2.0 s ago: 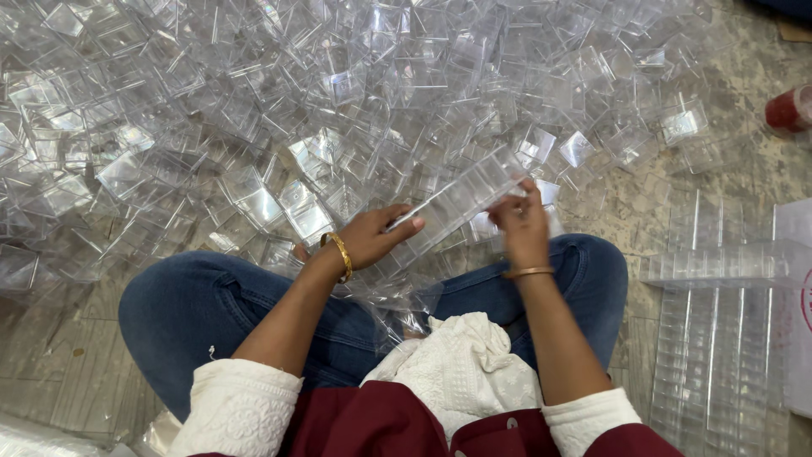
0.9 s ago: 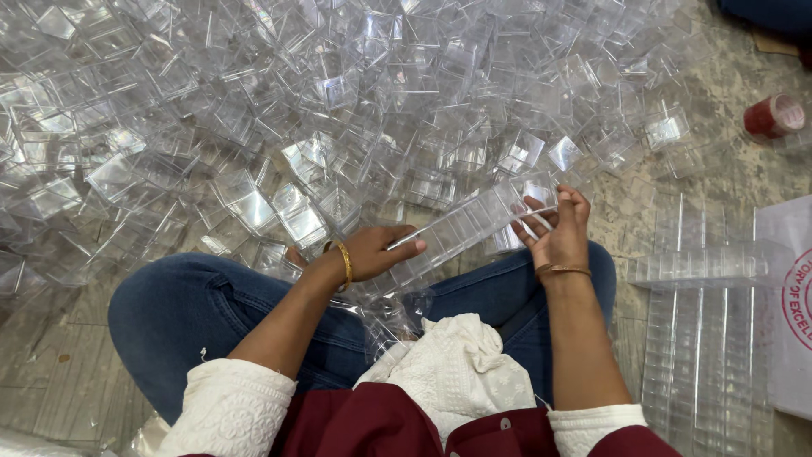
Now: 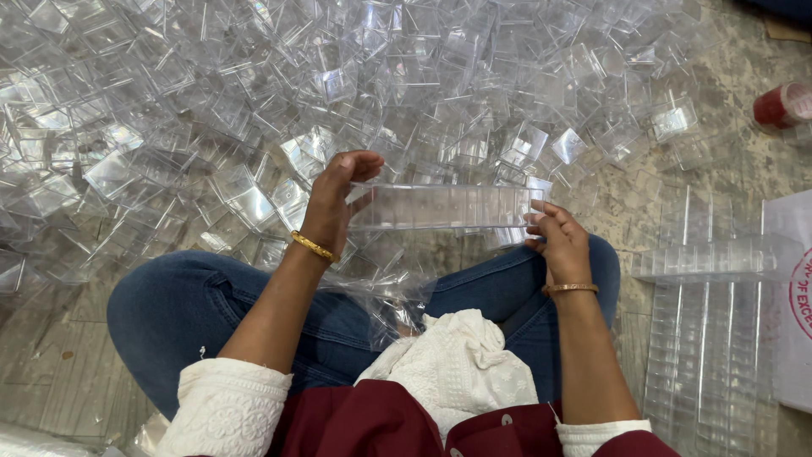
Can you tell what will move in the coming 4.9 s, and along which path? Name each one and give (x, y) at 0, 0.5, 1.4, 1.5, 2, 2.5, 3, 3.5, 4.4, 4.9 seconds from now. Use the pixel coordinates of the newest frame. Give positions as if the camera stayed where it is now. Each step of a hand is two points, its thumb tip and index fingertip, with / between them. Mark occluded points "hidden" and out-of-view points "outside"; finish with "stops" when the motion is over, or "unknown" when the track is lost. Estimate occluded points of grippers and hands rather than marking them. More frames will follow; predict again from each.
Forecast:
long stack of clear plastic boxes: (441, 207) (443, 197) (440, 202) (445, 202) (519, 198) (496, 227) (463, 243) (485, 239) (491, 342) (470, 359)
clear plastic sleeve bag: (387, 292) (387, 292) (387, 292) (387, 292) (401, 293) (402, 261) (397, 267) (509, 254) (514, 365) (479, 367)
left hand: (351, 161)/(372, 159) (339, 161)/(356, 157) (349, 158)/(373, 194) (352, 160)/(382, 194) (397, 261)/(376, 261) (389, 234)/(371, 235) (372, 232)/(390, 194) (656, 268)/(676, 246) outside (359, 264)/(358, 222)
right hand: (540, 219)/(533, 205) (523, 228)/(548, 191) (497, 249)/(517, 204) (495, 251)/(514, 207) (549, 253)/(576, 212) (556, 260)/(573, 214) (528, 262)/(531, 214) (549, 287)/(542, 243) (490, 250)/(484, 211) (391, 277)/(409, 251)

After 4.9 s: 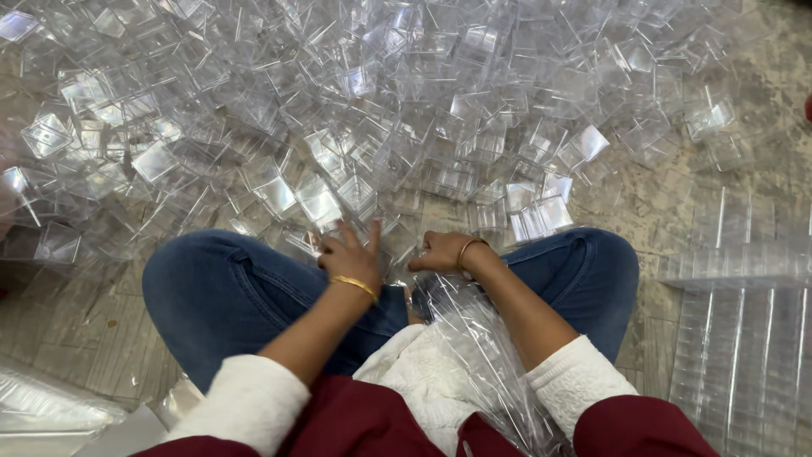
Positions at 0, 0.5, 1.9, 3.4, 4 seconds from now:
long stack of clear plastic boxes: (482, 355) (490, 333) (479, 318) stops
clear plastic sleeve bag: (488, 362) (498, 343) (479, 381) stops
stack of clear plastic boxes: hidden hidden (418, 211) (426, 209) (532, 301)
small clear plastic box: hidden hidden (472, 217) (693, 287) hidden
left hand: (378, 257)/(378, 216) (391, 209)/(386, 174) (417, 212)/(419, 195) (433, 236)/(423, 177) (512, 324)/(548, 261)
right hand: (408, 271)/(428, 247) (430, 226)/(447, 236) (471, 239)/(480, 188) (655, 292)/(704, 267) (572, 300)/(551, 254)

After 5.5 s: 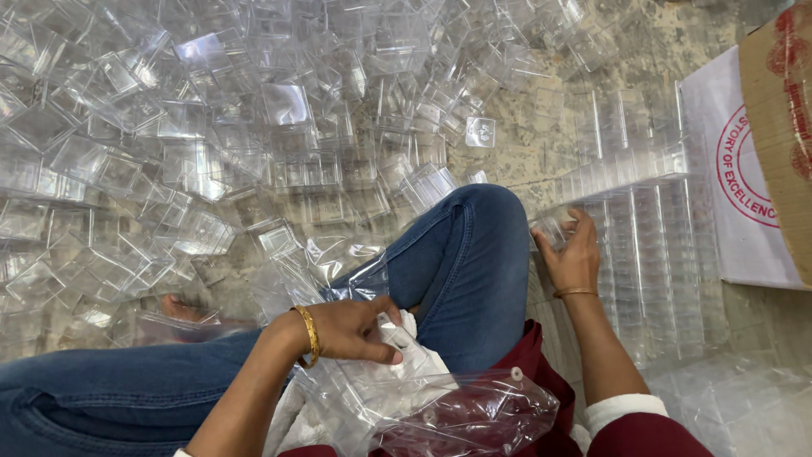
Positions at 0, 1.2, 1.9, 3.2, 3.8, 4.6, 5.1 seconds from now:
stack of clear plastic boxes: (391, 336) (349, 239) (349, 226) (334, 212) (369, 235) (362, 238) (357, 221)
left hand: (397, 362)/(392, 323) (342, 259)/(328, 215) (354, 261)/(331, 210) (334, 247)/(304, 194) (356, 279)/(349, 214) (338, 240)/(352, 211) (336, 243)/(329, 195)
right hand: (533, 233)/(573, 211) (405, 196)/(423, 158) (424, 194)/(426, 157) (391, 197)/(405, 170) (371, 206)/(366, 183) (383, 184)/(369, 179) (369, 216)/(382, 167)

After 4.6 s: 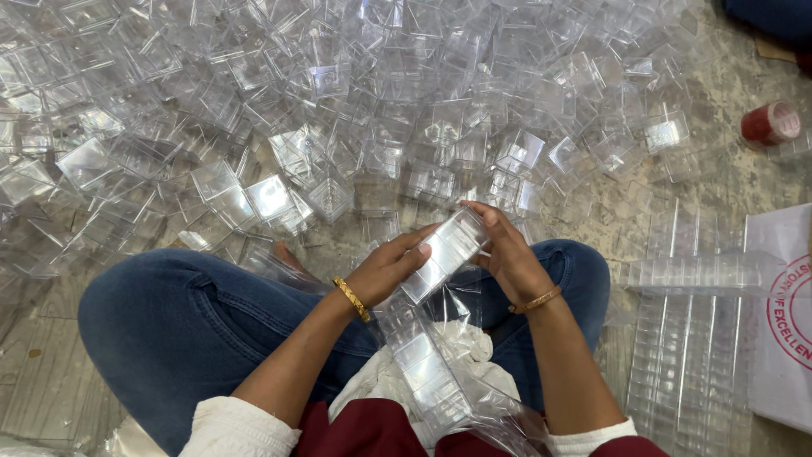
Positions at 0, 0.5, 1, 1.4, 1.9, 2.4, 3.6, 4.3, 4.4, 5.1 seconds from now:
stack of clear plastic boxes: (444, 254) (449, 237) (440, 234) (427, 220) (404, 233) (401, 233) (405, 233) (349, 235) (349, 247) (377, 286)
small clear plastic box: hidden hidden hidden hidden hidden hidden hidden (427, 189) (427, 189) (457, 221)
left hand: (426, 247)/(437, 228) (431, 249)/(432, 206) (430, 249)/(428, 200) (393, 216)/(412, 200) (378, 204)/(411, 205) (375, 201)/(404, 199) (384, 201)/(377, 181) (355, 205)/(345, 178) (358, 208)/(349, 190) (395, 263)/(374, 232)
right hand: (490, 213)/(464, 205) (464, 236)/(478, 199) (478, 235)/(473, 199) (494, 248)/(518, 217) (473, 227)/(494, 195) (474, 216)/(484, 191) (437, 260)/(433, 243) (437, 222)/(441, 190) (450, 213)/(452, 172) (469, 244)/(480, 206)

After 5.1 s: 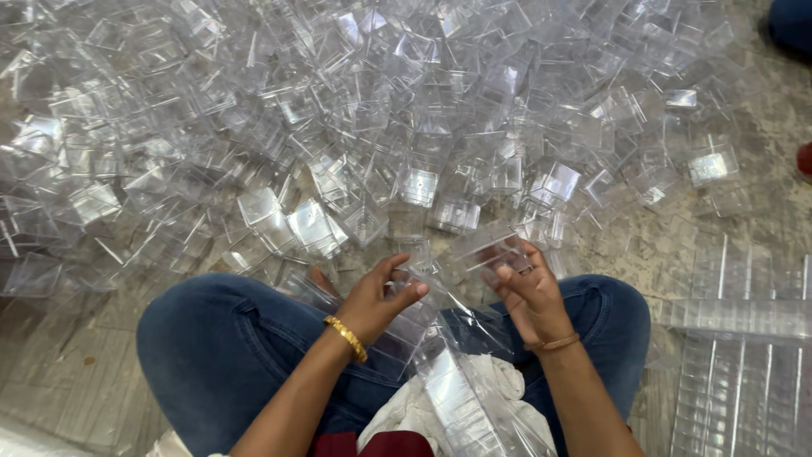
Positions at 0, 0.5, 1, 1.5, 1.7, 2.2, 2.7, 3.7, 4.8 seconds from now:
stack of clear plastic boxes: (406, 311) (422, 303) (415, 287) (419, 293) (426, 291) (423, 282) (437, 269) (416, 283) (432, 279)
small clear plastic box: (488, 250) (444, 270) hidden hidden hidden hidden hidden hidden hidden
left hand: (425, 290)/(405, 257) (431, 290)/(418, 245) (427, 268)/(408, 238) (433, 277)/(424, 244) (434, 274)/(427, 240) (431, 262)/(414, 233) (437, 271)/(422, 236) (443, 228)/(426, 202) (442, 235)/(440, 216)
right hand: (500, 274)/(512, 235) (473, 269)/(456, 251) (465, 282)/(469, 228) (471, 280)/(442, 214) (486, 263)/(472, 207) (487, 259)/(497, 228) (487, 228)/(487, 190) (480, 221)/(487, 195) (495, 214)/(489, 191)

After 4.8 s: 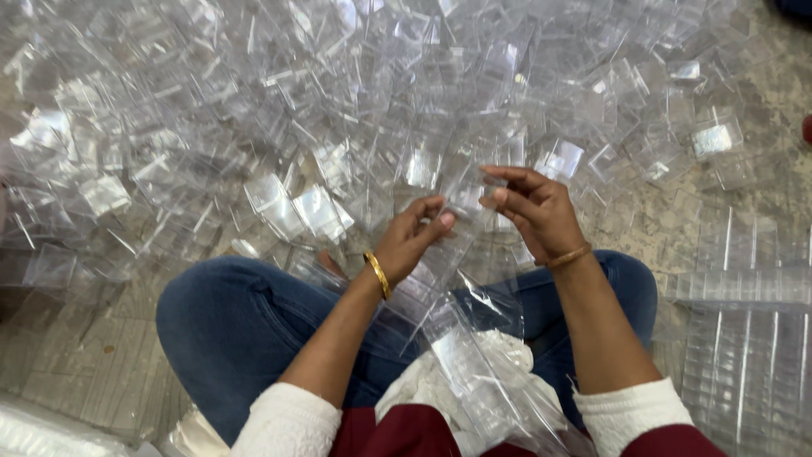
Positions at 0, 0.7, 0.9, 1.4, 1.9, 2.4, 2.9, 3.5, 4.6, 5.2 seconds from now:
stack of clear plastic boxes: (438, 260) (430, 255) (426, 257) (421, 261) (427, 265) (426, 264) (407, 251) (399, 248) (500, 204) (429, 154)
left hand: (446, 217)/(444, 199) (433, 210)/(432, 191) (440, 214)/(430, 192) (443, 211)/(430, 195) (447, 214)/(431, 195) (443, 214)/(432, 194) (388, 188)/(400, 174) (393, 188)/(375, 165) (459, 285)/(448, 217) (443, 245)/(422, 195)
right hand: (499, 193)/(493, 170) (465, 208)/(473, 173) (464, 212)/(466, 177) (525, 233)/(554, 196) (500, 244)/(513, 212) (490, 232)/(500, 204) (407, 274)/(448, 214) (410, 278)/(422, 233) (523, 197)/(566, 163) (443, 263)/(453, 220)

